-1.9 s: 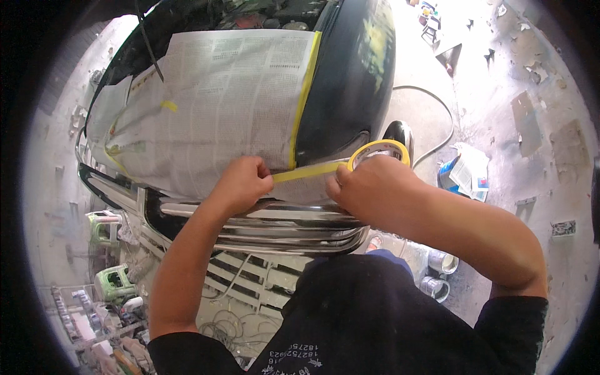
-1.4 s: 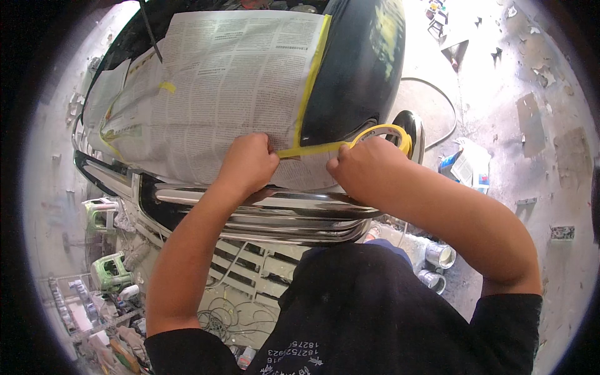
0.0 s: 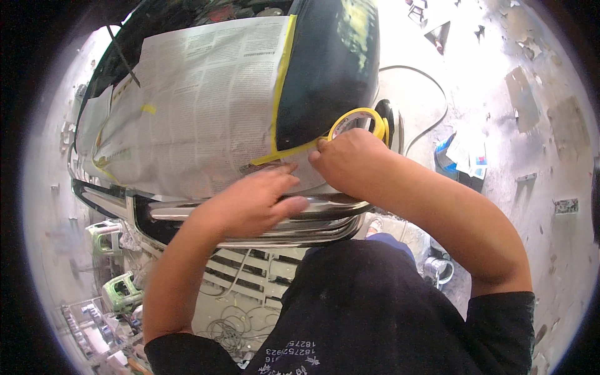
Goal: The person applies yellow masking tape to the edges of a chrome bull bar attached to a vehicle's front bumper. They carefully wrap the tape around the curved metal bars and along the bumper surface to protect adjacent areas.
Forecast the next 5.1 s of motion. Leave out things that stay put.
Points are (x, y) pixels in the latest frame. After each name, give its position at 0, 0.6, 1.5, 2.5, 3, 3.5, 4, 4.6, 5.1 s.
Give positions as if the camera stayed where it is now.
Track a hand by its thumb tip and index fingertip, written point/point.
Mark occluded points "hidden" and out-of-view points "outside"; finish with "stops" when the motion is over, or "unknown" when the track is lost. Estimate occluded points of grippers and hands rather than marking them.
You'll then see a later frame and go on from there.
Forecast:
yellow masking tape roll: (356, 130) (355, 130) (367, 123) (405, 96) (405, 93) (393, 95) (396, 89) (390, 94) (388, 95)
left hand: (298, 199)/(285, 179) (321, 194)/(301, 155) (354, 191)/(315, 148) (374, 181)/(352, 146) (393, 183)/(366, 147) unknown
right hand: (334, 172)/(328, 160) (333, 176)/(330, 165) (351, 172)/(345, 147) (366, 114)/(363, 110) (370, 117)/(365, 112) (358, 121)/(357, 113) (355, 125)/(359, 115) (354, 123)/(354, 112) (354, 122)/(351, 111)

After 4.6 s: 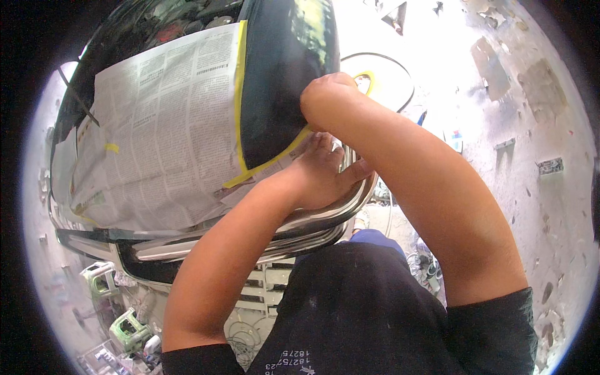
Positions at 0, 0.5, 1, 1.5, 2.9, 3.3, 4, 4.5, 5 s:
yellow masking tape roll: (356, 87) (354, 89) (365, 86) (355, 94) (452, 159) (441, 172) (435, 174) (429, 167) (421, 165)
left hand: (370, 166)/(338, 135) (339, 173)/(333, 148) (344, 174)/(331, 135) (347, 168)/(335, 144) (325, 154)/(322, 137) (325, 147)/(323, 131) (316, 151)/(305, 124) (302, 126)/(307, 154) (308, 139)/(301, 154)
right hand: (323, 124)/(320, 111) (323, 123)/(318, 111) (331, 118)/(321, 111) (313, 128)/(311, 122) (446, 134)/(451, 119) (437, 152)/(441, 139) (429, 160)/(429, 152) (422, 155)/(421, 148) (413, 154)/(411, 148)

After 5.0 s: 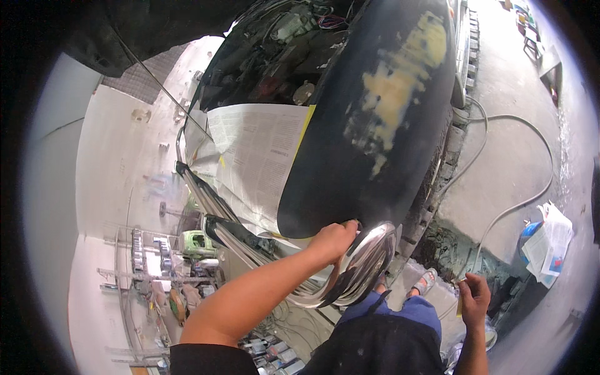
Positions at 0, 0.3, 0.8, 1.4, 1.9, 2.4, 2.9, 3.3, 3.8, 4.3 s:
yellow masking tape roll: (459, 300) (458, 288) (463, 287) (461, 302) (431, 308) (398, 312) (366, 314) (360, 295) stops
left hand: (354, 228)/(350, 233) (351, 226)/(352, 240) (351, 237)/(349, 242) (358, 252)/(358, 225) (349, 237)/(357, 226) (341, 249)/(361, 232) (352, 235)/(358, 231) (343, 234)/(351, 232) (336, 219)/(340, 213) (347, 247)/(359, 235)
right hand: (462, 284)/(466, 277) (460, 274)/(463, 267) (463, 273)/(466, 265) (464, 287)/(468, 279) (420, 308)/(426, 298) (401, 308)/(406, 299) (362, 300)/(362, 285) (352, 285)/(349, 259) (349, 284)/(343, 252) (354, 283)/(347, 249)

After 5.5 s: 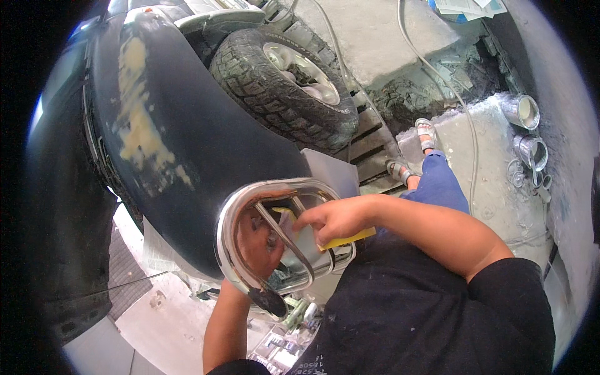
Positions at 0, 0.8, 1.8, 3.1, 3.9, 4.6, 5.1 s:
yellow masking tape roll: (347, 237) (342, 240) (336, 234) (354, 106) (355, 56) (323, 161) (265, 147)
left hand: (281, 234)/(274, 217) (264, 228)/(262, 219) (267, 227)/(260, 216) (243, 238)/(231, 212) (232, 292)/(219, 293) (323, 241)/(310, 249) (322, 217)/(313, 223)
right hand: (321, 245)/(297, 229) (311, 238)/(289, 212) (309, 242)/(283, 228) (348, 111)/(325, 121) (353, 55)/(328, 64) (343, 150)/(307, 160) (260, 135)/(223, 145)

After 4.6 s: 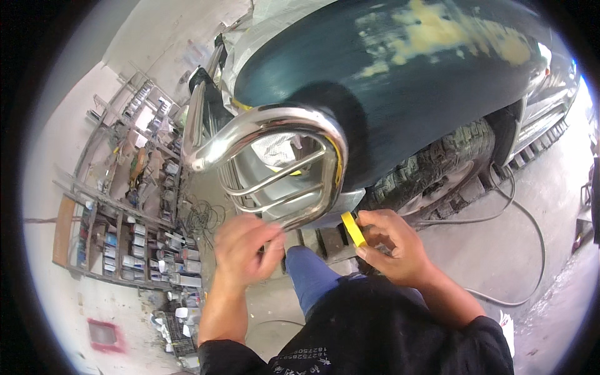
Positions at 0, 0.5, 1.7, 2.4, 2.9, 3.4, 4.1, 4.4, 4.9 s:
yellow masking tape roll: (354, 230) (387, 188) (239, 86) (252, 137) (265, 144) (252, 144) (248, 154) (251, 157) (253, 119)
left hand: (275, 229)/(269, 219) (295, 211)/(290, 200) (273, 172)/(251, 154) (276, 216)/(261, 208) (291, 187)/(285, 174) (262, 177)/(269, 173) (269, 171)/(274, 166) (268, 174)/(274, 168) (274, 175)/(281, 176)
right hand: (361, 250)/(360, 215) (402, 189)/(404, 144) (260, 103)/(228, 96) (262, 131)/(251, 128) (273, 144)/(262, 138) (265, 150)/(250, 141) (266, 170)/(250, 163) (264, 170)/(248, 162) (243, 140)/(242, 138)

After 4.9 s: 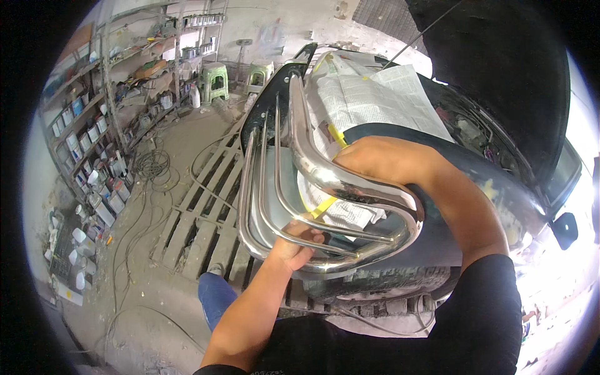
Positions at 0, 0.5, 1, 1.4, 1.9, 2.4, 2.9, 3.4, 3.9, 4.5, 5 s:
yellow masking tape roll: (364, 173) (409, 154) (412, 163) (428, 179) (426, 182) (445, 193) hidden hidden hidden (459, 200) (427, 183)
left hand: (310, 214)/(312, 218) (312, 229)/(313, 225) (305, 227)/(309, 229) (318, 247)/(325, 249) (302, 243)/(304, 248) (308, 246)/(311, 246) (330, 244)/(330, 243) (334, 236)/(330, 237) (334, 234)/(329, 236) (316, 236)/(319, 231) (300, 216)/(308, 212)
right hand: (349, 182)/(342, 177) (404, 189)/(395, 167) (392, 178)/(384, 153) (413, 188)/(409, 170) (397, 185)/(388, 159) (422, 195)/(410, 170) (429, 189)/(431, 172) (431, 184)/(432, 174) (434, 185)/(433, 180) (417, 195)/(420, 192) (397, 185)/(393, 179)

